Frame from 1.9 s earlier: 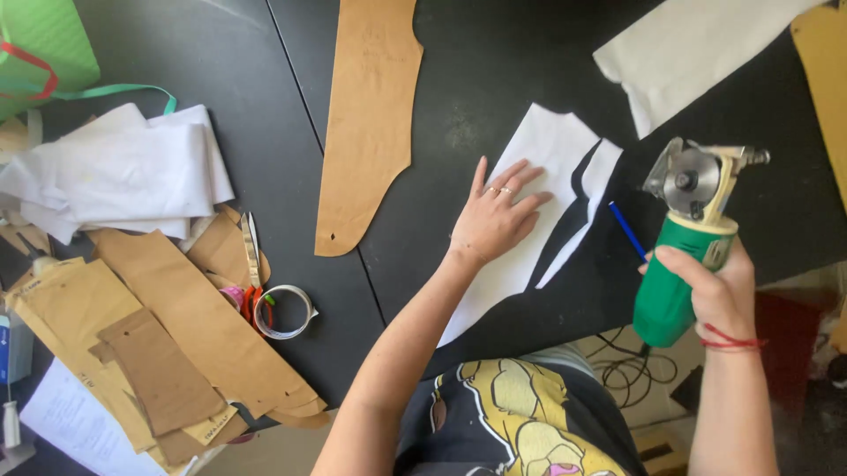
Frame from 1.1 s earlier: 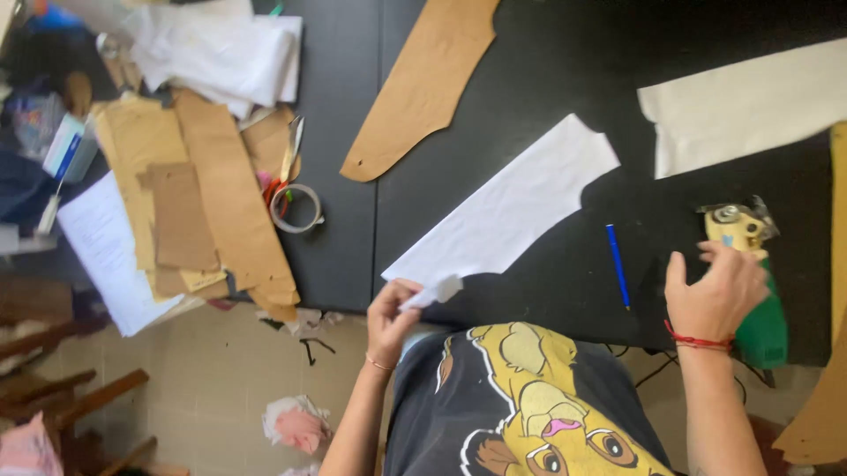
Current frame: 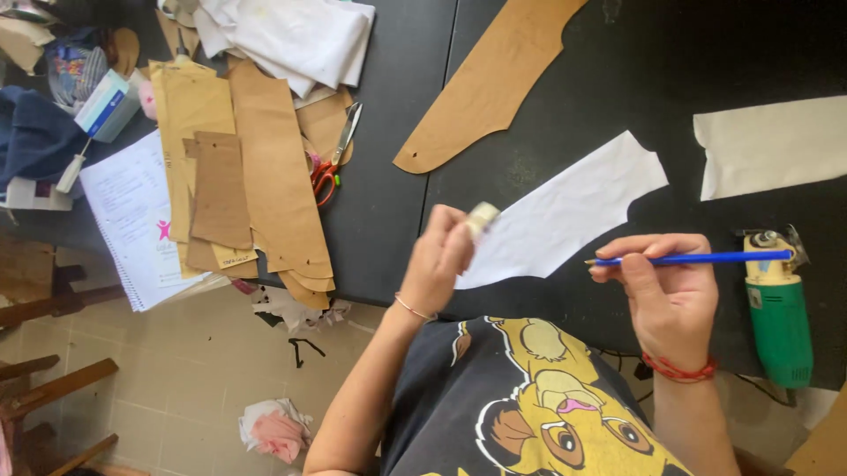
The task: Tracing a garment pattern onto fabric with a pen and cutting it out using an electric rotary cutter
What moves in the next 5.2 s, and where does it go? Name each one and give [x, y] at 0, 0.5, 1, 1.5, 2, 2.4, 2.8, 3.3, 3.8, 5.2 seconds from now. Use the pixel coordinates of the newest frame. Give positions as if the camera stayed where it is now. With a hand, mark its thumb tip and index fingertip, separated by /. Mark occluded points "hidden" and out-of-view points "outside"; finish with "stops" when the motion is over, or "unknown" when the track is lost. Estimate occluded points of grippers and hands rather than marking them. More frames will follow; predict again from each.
white cut-out garment piece: [562, 218] [562, 218] [562, 218] [562, 218] [562, 218] [562, 218] [562, 218] [562, 218] [570, 207] [538, 207]
blue pen: [691, 259] [750, 266] [750, 267] [686, 304] [624, 294] [651, 219] [639, 173] [704, 183] [716, 191] [716, 191]
roll of masking tape: [480, 219] [605, 288] [609, 292] [576, 253] [529, 247] [387, 183] [396, 197] stops
left hand: [458, 226]/[459, 233] [595, 287]/[590, 293] [602, 295]/[598, 296] [585, 265]/[578, 270] [570, 250]/[569, 247] [420, 183]/[423, 160] [501, 243]/[497, 242] [548, 270]/[537, 263] [525, 220]/[521, 226] [600, 215]/[611, 164]
right hand: [627, 258]/[649, 252] [635, 248]/[650, 278] [635, 244]/[653, 281] [625, 247]/[614, 231] [594, 242]/[594, 249] [639, 192]/[644, 191] [632, 178]/[662, 158] [711, 190]/[727, 175] [659, 159]/[660, 165] [654, 221]/[666, 220]

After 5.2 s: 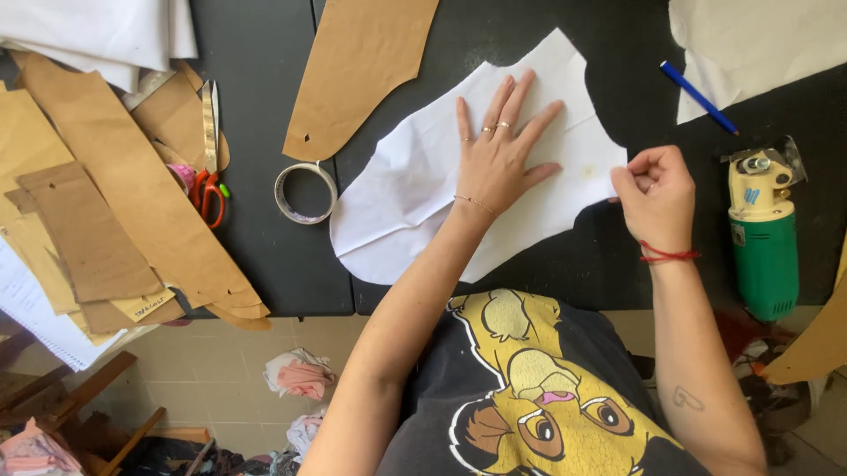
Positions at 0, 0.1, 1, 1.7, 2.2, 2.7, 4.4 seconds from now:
white cut-out garment piece: [476, 172] [478, 170] [471, 172] [470, 187] [474, 174] [456, 187] [479, 170]
left hand: [553, 168]/[558, 107] [561, 180]/[564, 100] [421, 198]/[421, 196] [465, 224]/[453, 185] [362, 233]/[333, 225] [380, 235]/[392, 239] [435, 101]/[411, 99]
right hand: [619, 169]/[633, 168] [627, 175]/[634, 173] [589, 134]/[594, 133] [609, 148]/[622, 142] [585, 160]/[605, 138] [477, 213]/[463, 200] [510, 172]/[540, 127]

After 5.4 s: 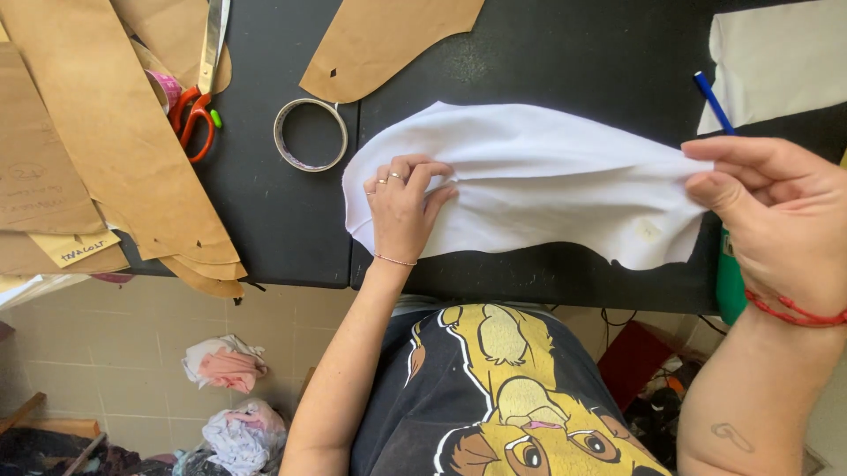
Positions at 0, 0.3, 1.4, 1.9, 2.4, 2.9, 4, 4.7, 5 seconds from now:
white cut-out garment piece: [523, 182] [519, 180] [584, 278] [583, 269] [635, 204] [620, 224] hidden hidden hidden
brown paper garment pattern: [384, 40] [384, 40] [384, 40] [384, 40] [384, 40] [384, 40] outside [717, 243] outside
left hand: [456, 185]/[444, 176] [454, 187]/[444, 176] [453, 262]/[458, 252] [446, 271]/[453, 254] [466, 264]/[450, 260] [546, 370]/[519, 348] [404, 34]/outside [636, 365]/[649, 344] outside

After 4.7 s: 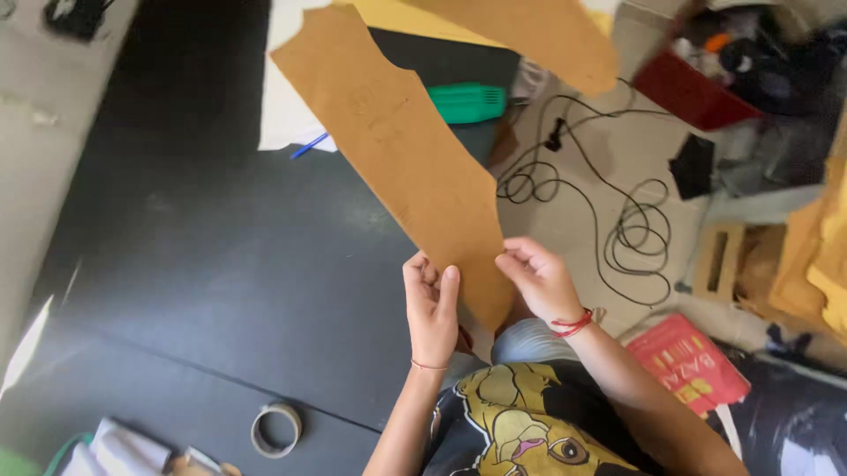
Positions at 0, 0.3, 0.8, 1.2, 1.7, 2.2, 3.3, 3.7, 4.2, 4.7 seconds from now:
brown paper garment pattern: [404, 159] [748, 200] [770, 220] [603, 50] [485, 8] [490, 13] outside [828, 127] outside outside
stack of long brown and yellow patterns: [510, 29] [510, 29] [510, 29] [510, 29] [510, 29] outside outside outside outside outside
left hand: [446, 274]/[435, 257] [606, 291]/[604, 258] [683, 292]/[682, 264] [541, 160]/[533, 141] outside/[441, 17] [499, 4]/[467, 7] outside outside outside outside/[829, 219]
right hand: [501, 259]/[499, 244] [721, 303]/[737, 295] [789, 275]/[800, 260] [683, 69]/[692, 47] [547, 14]/outside outside outside outside outside outside

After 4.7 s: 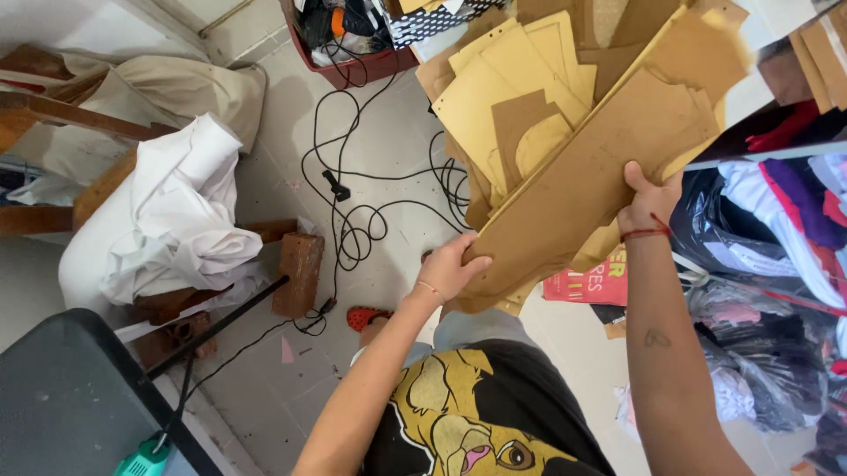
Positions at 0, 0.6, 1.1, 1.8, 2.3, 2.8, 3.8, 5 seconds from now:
left hand: [490, 262]/[478, 238] [334, 319]/[321, 298] outside outside outside outside outside outside
right hand: [620, 154]/[670, 137] [539, 186]/[559, 153] [186, 392]/[178, 392] outside outside unknown

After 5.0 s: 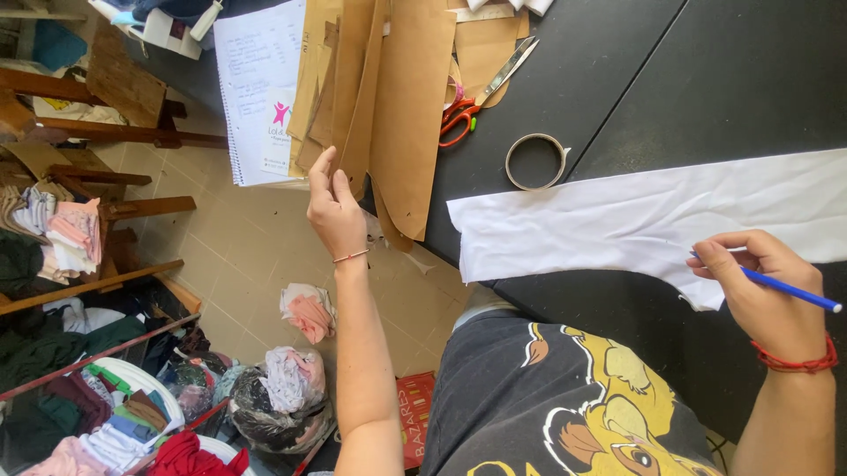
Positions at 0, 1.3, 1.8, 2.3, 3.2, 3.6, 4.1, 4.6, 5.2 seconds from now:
blue pen: [770, 282] [763, 284] [755, 287] [755, 285] [760, 287] [754, 285] [741, 284] stops
pile of assorted brown paper patterns: [371, 106] [368, 94] [369, 98] [341, 89] [383, 97] [383, 105] [374, 95] [367, 87] [368, 90]
left hand: [336, 175]/[332, 153] [389, 172]/[378, 144] [420, 183]/[405, 147] [369, 173]/[369, 148] [304, 121]/[298, 100] [369, 151]/[370, 138] [432, 169]/[439, 131] [388, 148]/[382, 117] [413, 158]/[383, 119]
right hand: [703, 243]/[703, 250] [694, 251]/[696, 256] [683, 252]/[685, 254] [685, 250]/[687, 253] [686, 254]/[689, 256] [681, 252]/[684, 254] [671, 251]/[671, 254] stops

